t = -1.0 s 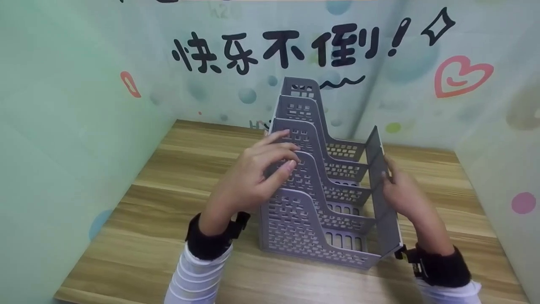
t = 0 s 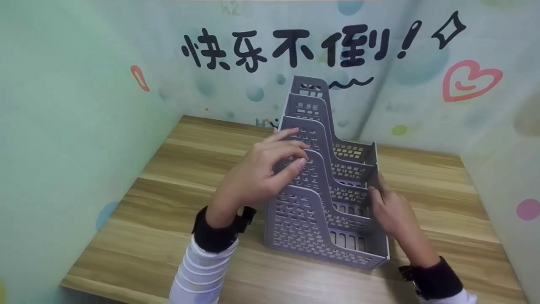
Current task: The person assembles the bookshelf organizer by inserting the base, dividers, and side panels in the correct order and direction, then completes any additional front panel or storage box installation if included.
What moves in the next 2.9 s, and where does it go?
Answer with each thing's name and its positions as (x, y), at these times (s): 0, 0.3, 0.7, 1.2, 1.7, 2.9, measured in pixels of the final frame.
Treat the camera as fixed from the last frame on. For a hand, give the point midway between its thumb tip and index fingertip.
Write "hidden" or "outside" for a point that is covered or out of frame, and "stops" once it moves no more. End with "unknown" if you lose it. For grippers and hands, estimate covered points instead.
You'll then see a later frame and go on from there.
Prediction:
gray perforated file organizer: (321, 186) (322, 187) (322, 184) (314, 178) (335, 178) (334, 147)
long gray front panel: (379, 203) (377, 204) (378, 203) (366, 230) (326, 263) (323, 211)
left hand: (303, 156) (302, 156) (305, 163) (267, 129) unknown
right hand: (374, 170) (372, 171) (372, 171) (373, 199) (361, 260) (353, 201)

